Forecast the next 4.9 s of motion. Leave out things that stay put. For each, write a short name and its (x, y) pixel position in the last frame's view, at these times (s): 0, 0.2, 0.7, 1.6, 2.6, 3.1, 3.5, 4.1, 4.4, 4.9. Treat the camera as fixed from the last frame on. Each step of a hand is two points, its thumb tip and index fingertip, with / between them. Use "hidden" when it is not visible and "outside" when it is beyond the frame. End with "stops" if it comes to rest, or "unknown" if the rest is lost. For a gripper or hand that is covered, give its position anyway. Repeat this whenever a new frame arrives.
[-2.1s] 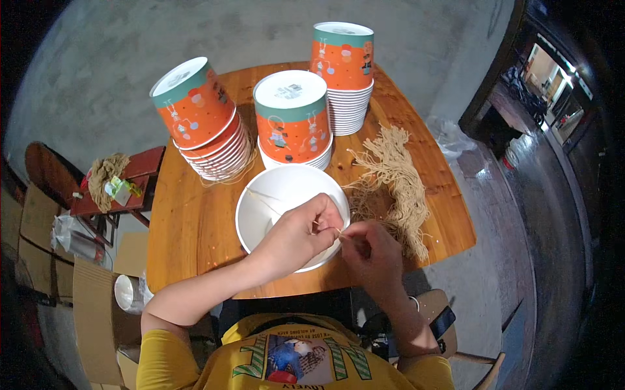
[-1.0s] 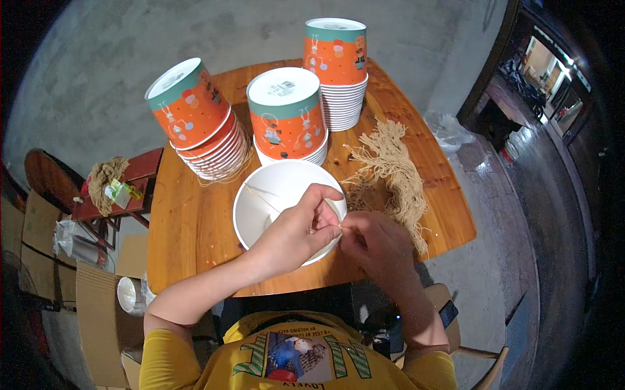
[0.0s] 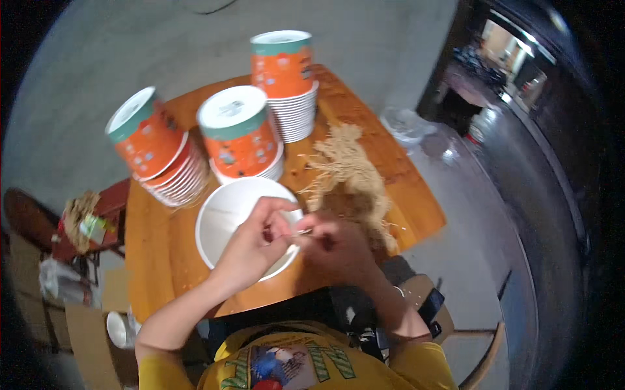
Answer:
orange paper bucket with white inside: (246, 224) (252, 224) (256, 222) (235, 233) (237, 223) (260, 217) (240, 217) (233, 241) (224, 239) (217, 243)
piece of tan twine: (298, 233) (291, 239) (291, 239) (295, 245) (260, 211) (245, 196) (232, 193) (244, 254) (246, 244) (255, 234)
left hand: (288, 240)/(291, 210) (289, 241)/(290, 212) (282, 235)/(284, 214) (262, 266)/(253, 250) (224, 243)/(229, 243) (211, 242)/(211, 242) (188, 251)/(186, 231) (221, 280)/(216, 279) (219, 275)/(214, 273) (235, 300)/(229, 291)
right hand: (304, 238)/(306, 236) (299, 241)/(303, 233) (296, 242)/(301, 237) (316, 243)/(314, 234) (230, 242)/(234, 236) (215, 236)/(221, 219) (210, 235)/(216, 215) (266, 218)/(264, 213) (264, 209)/(263, 204) (258, 201)/(255, 197)

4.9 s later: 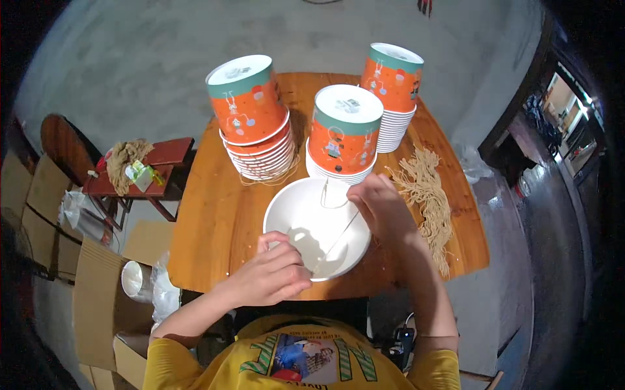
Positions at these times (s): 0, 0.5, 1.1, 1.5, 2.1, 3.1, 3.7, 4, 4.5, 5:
orange paper bucket with white inside: (317, 229) (271, 262) (249, 78) (249, 85) (256, 95) stops
orange paper bucket with white inside: (345, 131) (345, 131) (345, 131) (345, 131) (345, 130) (362, 92) (335, 183) (304, 200) stops
piece of tan twine: (344, 229) (305, 233) hidden hidden hidden hidden hidden hidden hidden hidden
left hand: (309, 288)/(306, 278) (250, 246)/(248, 235) (171, 154)/(182, 146) (222, 109)/(206, 89) (303, 179)/(291, 156) (335, 162)/(312, 140) (329, 249)/(342, 233) (301, 254)/(319, 235) (313, 260)/(327, 237) (329, 286)/(343, 270)
right hand: (354, 199)/(355, 194) (345, 240)/(345, 231) (292, 104)/(287, 112) (293, 106)/(289, 114) (344, 118)/(351, 114) (390, 68)/(397, 67) (410, 213)/(405, 206) (382, 257)/(376, 247) (375, 246)/(376, 236) (339, 280)/(341, 268)

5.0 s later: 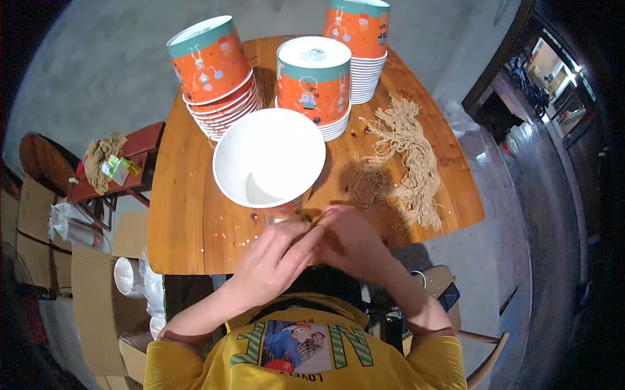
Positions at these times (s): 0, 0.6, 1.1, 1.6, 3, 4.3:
orange paper bucket with white inside: (270, 161) (270, 161) (270, 161) (269, 158) (274, 161) (285, 157)
piece of tan twine: (317, 220) (287, 246) (334, 194) (320, 182) (322, 175) (352, 163)
left hand: (306, 251)/(317, 230) (284, 251)/(280, 242) (285, 179)/(280, 175) (297, 178)/(301, 168) (316, 172)/(320, 168) (329, 175)/(326, 181)
right hand: (319, 244)/(320, 230) (293, 253)/(293, 249) (339, 202)/(346, 196) (323, 191)/(332, 187) (332, 166)/(333, 175) (402, 150)/(400, 150)

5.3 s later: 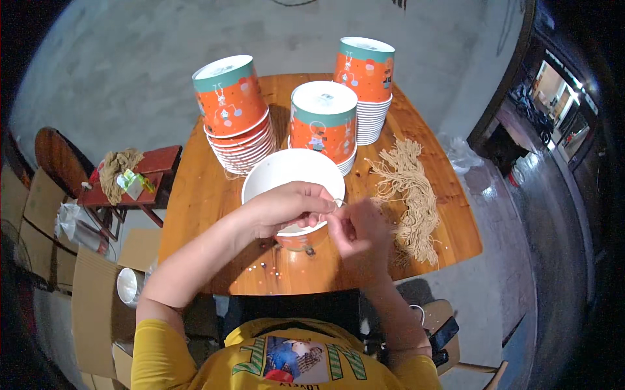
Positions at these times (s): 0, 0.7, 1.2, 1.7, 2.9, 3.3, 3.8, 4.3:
orange paper bucket with white inside: (293, 196) (297, 197) (297, 195) (300, 195) (299, 194) (304, 192) stops
piece of tan twine: (338, 203) (341, 206) (344, 207) (332, 215) (345, 209) (345, 204) (350, 203) (350, 210)
left hand: (330, 208)/(332, 211) (335, 207)/(338, 209) (340, 207)/(342, 208) (340, 207)/(343, 204) (337, 213)/(340, 208) (344, 205)/(340, 209) (344, 215)/(345, 214) (345, 211)/(345, 210)
right hand: (328, 221)/(341, 217) (344, 217)/(350, 211) (343, 222)/(348, 218) (334, 223)/(337, 225) (349, 212)/(351, 209) (348, 202)/(347, 201) (351, 193)/(353, 193) (344, 222)/(351, 222)

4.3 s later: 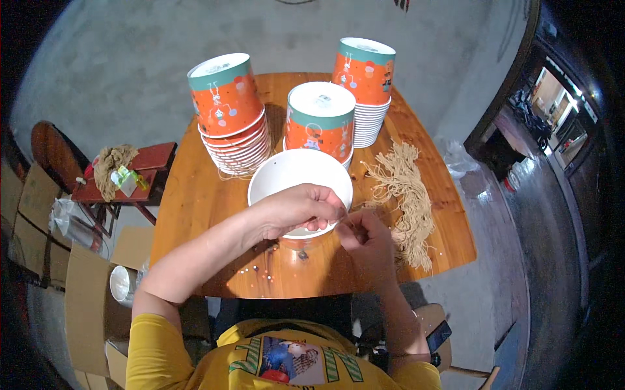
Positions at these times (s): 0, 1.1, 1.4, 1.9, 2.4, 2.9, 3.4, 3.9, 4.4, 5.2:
left hand: (339, 217)/(339, 215) (333, 216)/(336, 199) (332, 213)/(337, 204) (331, 217)/(332, 214) (333, 213)/(334, 211) (338, 226)/(337, 217) (333, 214)/(331, 211) (338, 214)/(337, 199) (338, 214)/(337, 195) (341, 215)/(339, 200)
right hand: (338, 228)/(345, 227) (341, 215)/(345, 212) (339, 213)/(343, 212) (341, 214)/(346, 211) (343, 215)/(348, 210) (343, 217)/(349, 212) (342, 214)/(347, 211) (344, 213)/(348, 212) (349, 216)/(355, 209) (354, 212)/(349, 218)

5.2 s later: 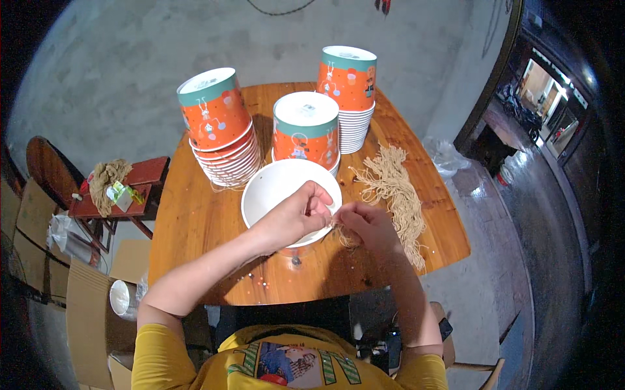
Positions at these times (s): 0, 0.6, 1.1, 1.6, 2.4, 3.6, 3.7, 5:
piece of tan twine: (336, 223) (332, 224) (332, 224) (329, 223) (337, 224) (339, 228) (338, 224) (345, 211)
left hand: (330, 220)/(327, 205) (327, 225)/(325, 209) (319, 226)/(318, 224) (323, 222)/(320, 216) (317, 222)/(324, 213) (329, 222)/(324, 221) (328, 222)/(324, 222) (335, 212)/(334, 214)
right hand: (342, 216)/(339, 222) (337, 219)/(339, 219) (339, 221)/(340, 218) (333, 231)/(340, 221) (350, 226)/(351, 221) (342, 221)/(347, 215) (347, 213)/(350, 209) (355, 202)/(353, 202)

